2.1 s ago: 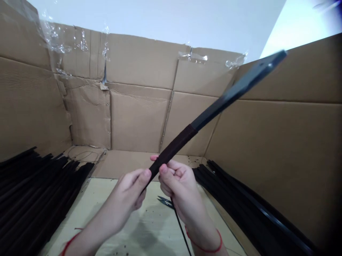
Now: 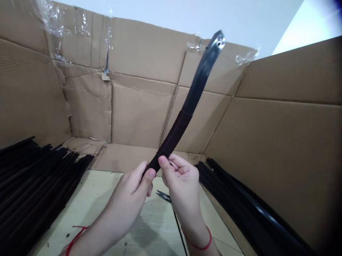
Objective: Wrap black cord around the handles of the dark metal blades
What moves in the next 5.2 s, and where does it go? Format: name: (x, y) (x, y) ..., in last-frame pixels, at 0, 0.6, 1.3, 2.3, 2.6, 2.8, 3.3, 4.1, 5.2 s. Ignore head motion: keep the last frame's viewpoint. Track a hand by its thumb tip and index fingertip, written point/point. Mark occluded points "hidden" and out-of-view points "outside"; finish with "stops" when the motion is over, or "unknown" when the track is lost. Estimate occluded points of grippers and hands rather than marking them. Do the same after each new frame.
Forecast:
curved dark metal blade: (175, 135) (175, 138) (179, 136) (176, 143) (176, 147) (177, 137) (170, 146) (168, 145) (175, 150)
black cord: (177, 223) (174, 224) (181, 220) (181, 222) (183, 223) (181, 224) (181, 223) (179, 221) outside
left hand: (156, 164)/(154, 183) (156, 163)/(150, 180) (155, 162)/(155, 192) (158, 164)/(160, 191) (163, 176)/(159, 181) (161, 169)/(155, 181) (153, 161)/(153, 189) (151, 163)/(151, 187) (148, 166)/(142, 209)
right hand: (163, 154)/(158, 159) (161, 155)/(153, 157) (162, 159)/(155, 157) (160, 158)/(149, 159) (159, 162)/(147, 162) (159, 160)/(152, 156) (158, 164)/(153, 174) (153, 164)/(153, 181) (153, 174)/(153, 185)

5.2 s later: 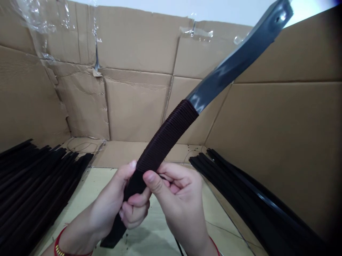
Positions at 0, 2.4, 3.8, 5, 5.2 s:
curved dark metal blade: (163, 141) hidden (164, 136) (172, 134) (168, 139)
black cord: (178, 246) hidden (171, 228) (172, 230) (170, 231)
right hand: (139, 166)/(139, 177) outside (149, 155)/(144, 161) (150, 154)/(148, 165) (144, 160)/(138, 152)

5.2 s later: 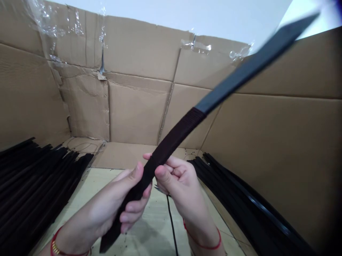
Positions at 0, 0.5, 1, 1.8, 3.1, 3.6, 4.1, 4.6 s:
curved dark metal blade: (170, 143) (167, 134) (161, 143) (161, 133) (171, 138) (157, 138) (158, 140) (152, 140)
black cord: (172, 220) (170, 223) (164, 216) (166, 222) (168, 224) (174, 236) (167, 221) (166, 223)
left hand: (150, 162)/(151, 187) (147, 162)/(146, 186) (154, 171)/(148, 187) (143, 158)/(144, 183) (144, 158)/(146, 180) (147, 160)/(147, 180) (147, 156)/(150, 182) (147, 160)/(149, 184)
right hand: (150, 160)/(143, 154) (154, 157)/(151, 163) (150, 158)/(142, 155) (146, 162)/(141, 155) (144, 163)/(141, 162) (147, 156)/(143, 166) (146, 157)/(143, 169) (144, 160)/(140, 163)

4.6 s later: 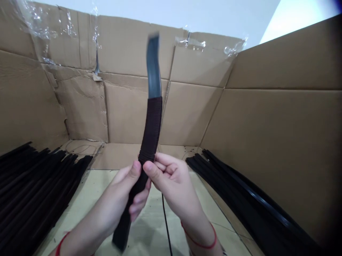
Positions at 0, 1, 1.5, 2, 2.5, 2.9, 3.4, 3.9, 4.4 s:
curved dark metal blade: (150, 139) (158, 144) (170, 133) (174, 133) (169, 134) (171, 133) (156, 130) (154, 142) (171, 129)
black cord: (166, 220) (166, 215) (168, 223) (171, 215) (167, 218) (170, 219) (176, 234) (164, 216) (167, 233)
left hand: (145, 158)/(149, 182) (133, 156)/(143, 198) (142, 154)/(144, 179) (151, 165)/(155, 188) (151, 165)/(145, 176) (147, 159)/(152, 190) (145, 159)/(147, 184) (138, 153)/(143, 186) (140, 154)/(151, 182)
right hand: (142, 159)/(139, 162) (145, 167)/(137, 167) (147, 153)/(148, 172) (155, 154)/(152, 163) (148, 154)/(144, 156) (144, 161)/(141, 156) (146, 156)/(146, 168) (140, 157)/(142, 164) (140, 161)/(138, 160)

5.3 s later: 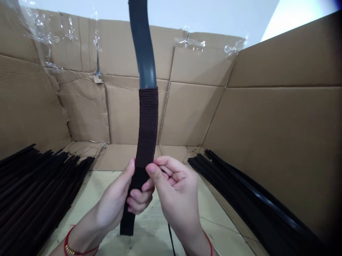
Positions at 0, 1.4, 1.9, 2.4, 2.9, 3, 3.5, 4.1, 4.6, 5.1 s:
curved dark metal blade: (148, 135) (158, 136) (163, 132) (169, 131) (149, 137) (153, 135) (153, 133) (149, 138) (148, 141) (151, 142)
black cord: (171, 236) (162, 220) (166, 221) (165, 229) (168, 224) (168, 223) (170, 233) (163, 217) (160, 217) (166, 219)
left hand: (138, 160)/(142, 190) (148, 161)/(146, 179) (140, 153)/(147, 179) (139, 156)/(143, 177) (138, 155)/(145, 195) (139, 156)/(150, 188) (141, 157)/(146, 190) (139, 159)/(142, 199) (143, 155)/(140, 182) (138, 154)/(146, 183)
right hand: (143, 163)/(149, 169) (144, 158)/(137, 154) (144, 155)/(141, 162) (137, 165)/(139, 154) (145, 160)/(146, 179) (146, 158)/(149, 178) (147, 156)/(149, 171) (150, 164)/(136, 164) (140, 163)/(131, 159) (141, 158)/(138, 158)

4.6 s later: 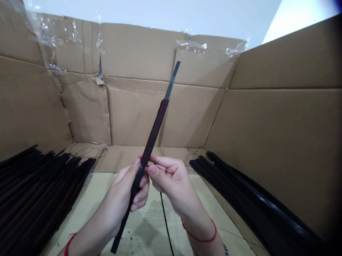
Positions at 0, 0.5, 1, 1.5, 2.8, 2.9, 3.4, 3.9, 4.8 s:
curved dark metal blade: (152, 142) (155, 144) (151, 134) (159, 138) (147, 142) (149, 142) (148, 144) (129, 172) (137, 183)
black cord: (166, 220) (171, 223) (165, 221) (170, 221) (172, 228) (175, 228) (174, 235) (150, 253) outside
left hand: (147, 156)/(143, 184) (141, 155)/(149, 186) (136, 155)/(148, 181) (142, 158)/(151, 189) (133, 150)/(145, 184) (139, 153)/(152, 177) (147, 157)/(152, 160) (130, 178)/(135, 179) (137, 190)/(141, 196)
right hand: (144, 165)/(135, 160) (144, 160)/(141, 160) (147, 161)/(146, 171) (151, 166)/(137, 161) (144, 160)/(142, 172) (146, 158)/(141, 170) (145, 169)/(142, 169) (139, 202)/(142, 201) (140, 200)/(142, 202)

